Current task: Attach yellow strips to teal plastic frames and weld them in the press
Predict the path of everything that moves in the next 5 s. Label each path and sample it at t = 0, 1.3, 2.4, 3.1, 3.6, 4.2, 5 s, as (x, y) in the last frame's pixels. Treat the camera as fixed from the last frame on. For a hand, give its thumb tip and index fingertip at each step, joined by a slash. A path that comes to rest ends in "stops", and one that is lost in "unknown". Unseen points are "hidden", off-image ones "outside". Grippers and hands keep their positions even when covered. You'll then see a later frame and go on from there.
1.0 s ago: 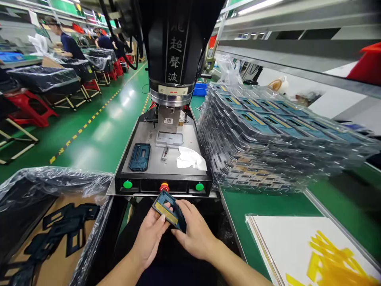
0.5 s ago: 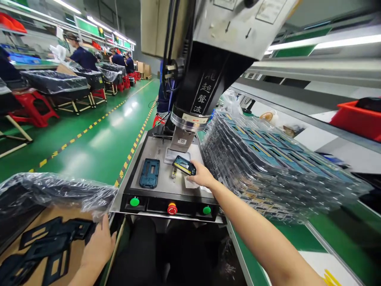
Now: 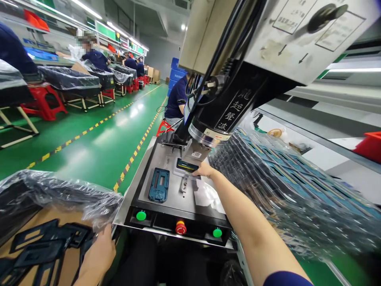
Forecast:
teal plastic frame with yellow strip: hidden (197, 170) (197, 170) (185, 167) stops
left hand: (111, 237)/(113, 225) (154, 242)/(153, 221) (112, 231)/(107, 229) (108, 232)/(101, 214) (110, 232)/(105, 220) (113, 228)/(107, 227) (110, 230)/(108, 228)

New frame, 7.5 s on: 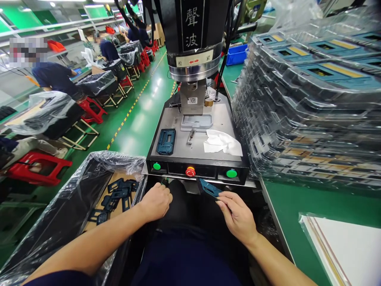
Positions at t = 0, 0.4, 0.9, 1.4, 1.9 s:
teal plastic frame with yellow strip: (210, 189) (210, 189) (206, 197) (201, 199) (203, 211)
left hand: (168, 202)/(166, 202) (167, 205)/(165, 205) (186, 195)/(188, 199) (190, 198)/(188, 189) (197, 204)/(191, 209)
right hand: (220, 202)/(216, 199) (220, 202)/(215, 199) (212, 210)/(208, 207) (215, 211)/(212, 203) (212, 208)/(213, 209)

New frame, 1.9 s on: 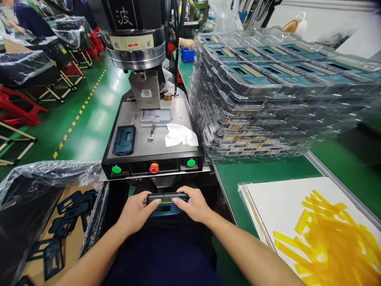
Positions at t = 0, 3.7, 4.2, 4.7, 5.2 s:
yellow strip: hidden hidden hidden (245, 185) (180, 191)
right hand: (174, 198)/(176, 199) (321, 220)/(319, 215) unknown

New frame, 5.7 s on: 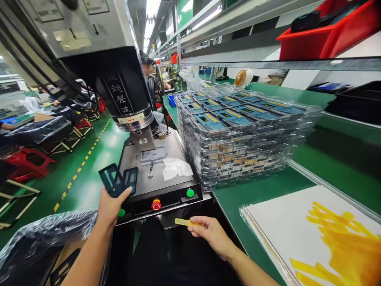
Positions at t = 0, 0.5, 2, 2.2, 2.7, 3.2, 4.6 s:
teal plastic frame: (113, 181) (157, 237) (173, 233) (172, 233) (169, 230) (165, 191) hidden
yellow strip: (183, 222) (184, 218) (167, 229) (165, 230) (163, 232) (159, 196) hidden
left hand: (131, 187)/(118, 181) (156, 232)/(157, 225) (167, 233)/(174, 228) (166, 234)/(173, 229) (162, 232)/(167, 224) (132, 241)/(132, 232) (111, 246)/(109, 243)
right hand: (192, 227)/(190, 220) (191, 214)/(191, 220) (175, 243)/(168, 234) (172, 248)/(167, 236) (170, 254)/(169, 223) (167, 202)/(165, 181) unknown

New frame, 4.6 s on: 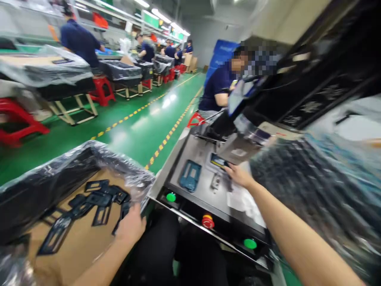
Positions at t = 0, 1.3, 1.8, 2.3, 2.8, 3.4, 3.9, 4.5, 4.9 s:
left hand: (143, 216)/(141, 210) (100, 243)/(98, 238) unknown

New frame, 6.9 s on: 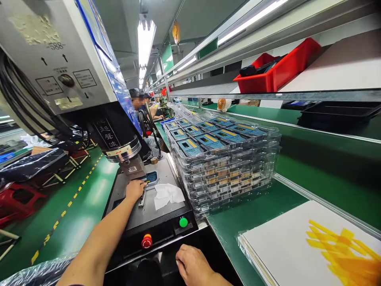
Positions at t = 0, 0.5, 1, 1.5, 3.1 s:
teal plastic frame: (146, 179) (147, 178) (141, 210) (144, 284) outside
yellow strip: hidden hidden (135, 217) outside hidden
left hand: (147, 184)/(144, 183) (147, 182)/(144, 183) (129, 210)/(131, 219) (133, 279)/(145, 280) (120, 267)/(134, 274)
right hand: (181, 261)/(179, 266) (181, 260)/(180, 265) (177, 249)/(172, 247) (155, 255)/(158, 249) outside

